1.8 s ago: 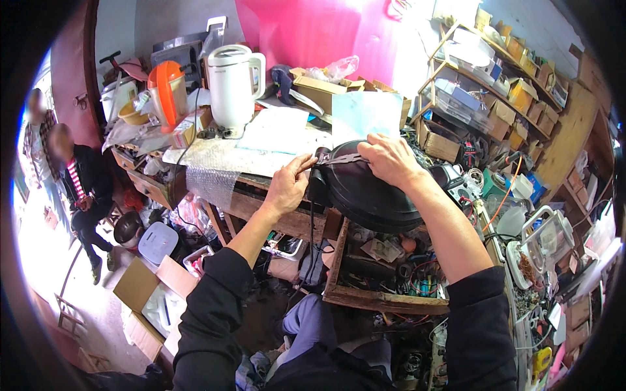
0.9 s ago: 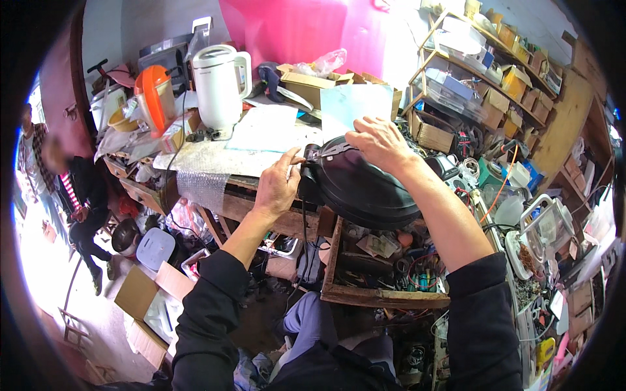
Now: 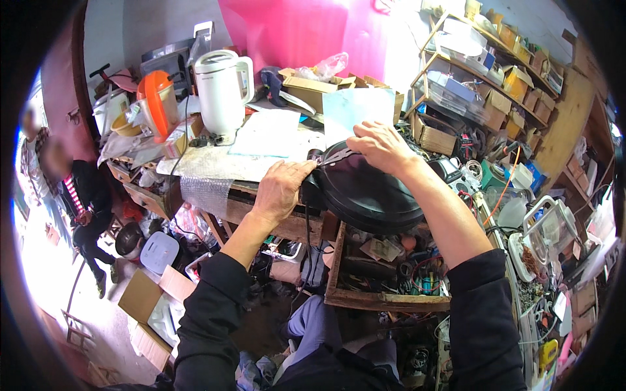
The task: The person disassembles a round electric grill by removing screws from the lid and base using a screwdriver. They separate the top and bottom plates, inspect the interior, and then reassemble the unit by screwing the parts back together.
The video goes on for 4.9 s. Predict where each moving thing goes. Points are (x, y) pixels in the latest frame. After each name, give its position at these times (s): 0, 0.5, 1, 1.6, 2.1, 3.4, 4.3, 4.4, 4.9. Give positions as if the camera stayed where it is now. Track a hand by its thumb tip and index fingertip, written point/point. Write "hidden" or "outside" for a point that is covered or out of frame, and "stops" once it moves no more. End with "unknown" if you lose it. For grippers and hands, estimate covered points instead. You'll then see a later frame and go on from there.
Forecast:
round black electric grill: (370, 190) (374, 182) (375, 185) (374, 185) (377, 181) (356, 185) (362, 186) (359, 185) (346, 187)
metal pliers: (342, 153) (367, 144) (429, 234) hidden hidden hidden (444, 289) stops
left hand: (299, 179)/(314, 163) (302, 178)/(314, 163) (298, 172)/(318, 162) (304, 173)/(317, 160) (301, 189)/(301, 175) (332, 71)/(321, 51) (246, 62)/(245, 37) (240, 58)/(240, 37) (232, 44)/(214, 41)
right hand: (363, 149)/(359, 146) (390, 145)/(384, 141) (433, 246)/(448, 251) (426, 258)/(431, 256) (442, 173)/(443, 176) (293, 28)/(300, 30) (358, 269)/(359, 266) (360, 268)/(361, 266) (365, 271)/(367, 268)

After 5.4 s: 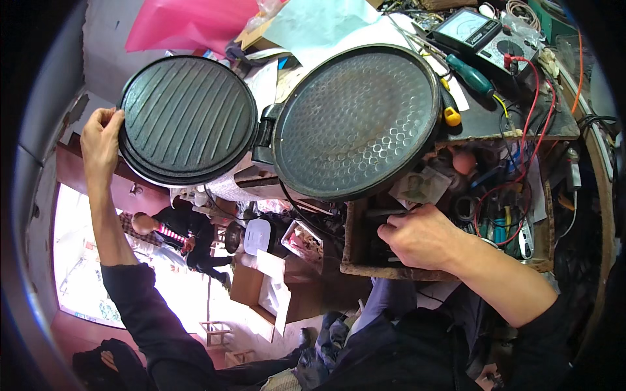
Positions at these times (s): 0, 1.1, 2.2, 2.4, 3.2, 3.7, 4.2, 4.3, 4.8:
round black electric grill: (342, 124) (343, 126) (339, 156) (333, 161) stops
left hand: (118, 111)/(114, 116) (115, 117)/(116, 116) (126, 97)/(125, 96) (127, 97)/(126, 96) (128, 97)/(125, 97) (126, 102)/(126, 107) (133, 95)/(128, 105) (132, 95)/(127, 105) (129, 97)/(124, 110)
right hand: (397, 242)/(394, 235) (402, 245)/(398, 239) (393, 237)/(396, 230) (377, 248)/(377, 232) (382, 231)/(382, 234) (380, 242)/(367, 224) (378, 243)/(374, 227) stops

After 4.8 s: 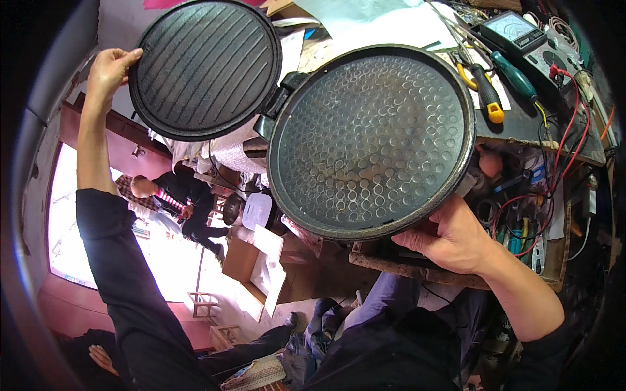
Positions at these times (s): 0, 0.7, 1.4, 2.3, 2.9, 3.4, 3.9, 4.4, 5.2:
round black electric grill: (358, 140) (358, 140) (354, 126) (350, 111) (354, 102) (358, 94) (360, 90) (366, 98) (366, 126)
left hand: (141, 49)/(133, 63) (139, 51)/(133, 64) (147, 60)/(144, 70) (153, 70)/(150, 80) (153, 73)/(148, 85) (154, 76)/(149, 87) (156, 77)/(149, 90) (160, 71)/(150, 80) (165, 38)/(156, 43)
right hand: (396, 236)/(395, 217) (395, 239)/(394, 220) (408, 267)/(383, 202) (409, 286)/(380, 191) (414, 280)/(384, 188) (407, 253)/(411, 252) (406, 244)/(426, 246) (410, 232)/(426, 234) (458, 168)/(465, 174)

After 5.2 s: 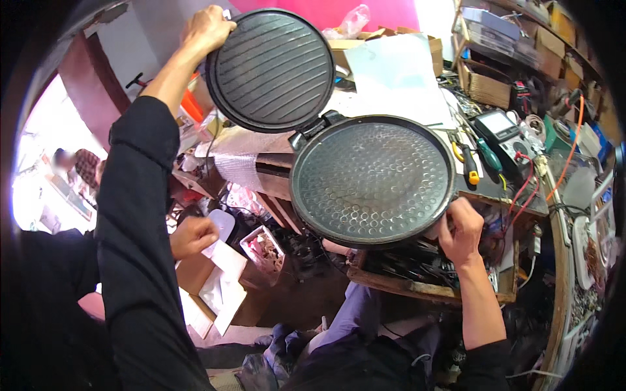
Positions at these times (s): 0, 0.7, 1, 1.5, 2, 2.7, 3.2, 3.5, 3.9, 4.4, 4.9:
long black-handled screwdriver: (502, 156) (478, 143) (499, 182) (416, 212) (417, 212) (387, 232) (404, 215) (404, 211) (401, 217) (403, 212) (398, 212)
right hand: (439, 209)/(444, 214) (484, 149)/(485, 142) (517, 210)/(520, 195) (448, 238)/(450, 223) (447, 238)/(449, 224) (415, 267)/(413, 250) (434, 244)/(435, 230) (437, 244)/(436, 230) (432, 247)/(431, 233) (432, 240)/(431, 227) (427, 241)/(426, 227)

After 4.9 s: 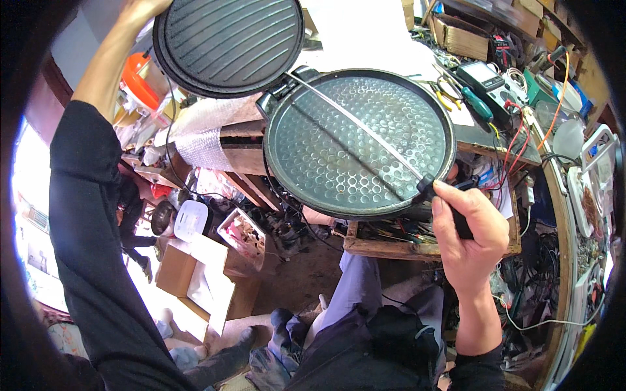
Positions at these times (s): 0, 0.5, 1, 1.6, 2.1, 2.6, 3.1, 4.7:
long black-handled screwdriver: (407, 166) (412, 142) (401, 179) (399, 178) (413, 167) (469, 129) hidden hidden
green-handled screwdriver: (474, 101) (474, 101) (474, 101) (474, 101) (474, 101) (474, 101) (471, 98) (368, 124)
right hand: (441, 198)/(440, 182) (432, 179)/(436, 161) (432, 218)/(436, 199) (429, 217)/(434, 195) (446, 196)/(446, 176) (472, 145)/(471, 129) (469, 106)/(471, 101) (383, 139)/(375, 110)

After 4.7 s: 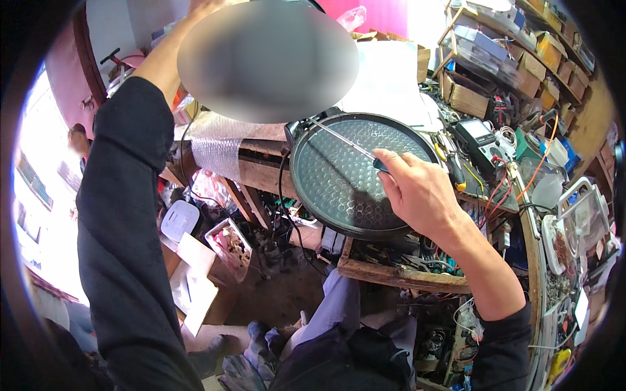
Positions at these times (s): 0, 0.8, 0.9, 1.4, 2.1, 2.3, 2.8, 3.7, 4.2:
green-handled screwdriver: (378, 163) (366, 170) (362, 168) (368, 169) (348, 183) (337, 184) (315, 182) (333, 192) (334, 178)
right hand: (385, 177)/(382, 152) (376, 184)/(371, 161) (376, 186)/(369, 163) (372, 175)/(370, 162) (355, 197)/(351, 172) (351, 207)/(348, 175) (334, 219)/(328, 185) (342, 207)/(339, 181) (348, 208)/(343, 180)

